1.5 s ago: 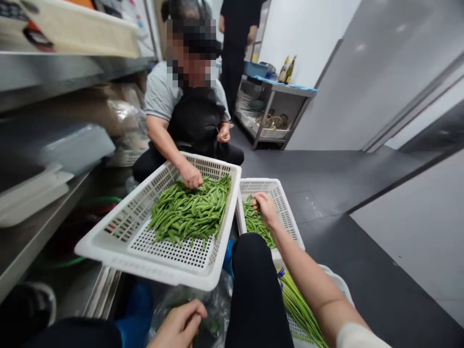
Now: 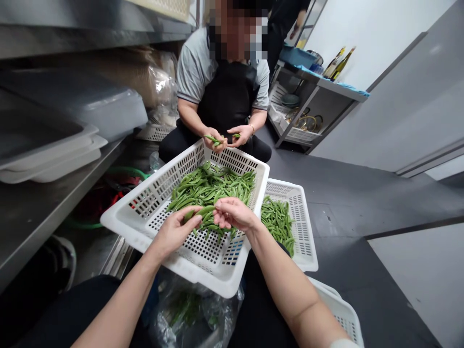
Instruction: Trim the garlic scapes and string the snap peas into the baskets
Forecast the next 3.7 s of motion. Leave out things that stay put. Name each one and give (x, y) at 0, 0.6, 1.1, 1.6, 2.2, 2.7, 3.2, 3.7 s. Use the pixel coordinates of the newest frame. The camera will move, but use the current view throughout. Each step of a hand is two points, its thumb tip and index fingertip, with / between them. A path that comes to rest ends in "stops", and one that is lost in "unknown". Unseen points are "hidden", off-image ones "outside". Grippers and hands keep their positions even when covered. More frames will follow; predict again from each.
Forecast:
long green snap pea pod: (201, 212) (205, 205) (182, 238) (182, 239) (205, 217) (210, 208) (178, 245) (180, 248)
short green snap pea pod: hidden hidden hidden (218, 206) (226, 205) (234, 195) (221, 211) (236, 192)
left hand: (204, 216)/(205, 212) (206, 213)/(207, 218) (204, 211)/(201, 221) (209, 218)/(202, 233) (213, 222)/(209, 231) (203, 217)/(204, 227) (202, 209)/(200, 219) (206, 214)/(200, 224)
right hand: (211, 207)/(216, 214) (216, 200)/(219, 203) (209, 212)/(203, 211) (221, 197)/(218, 200) (210, 211)/(215, 215) (222, 204)/(225, 205) (211, 214)/(205, 214) (227, 194)/(225, 194)

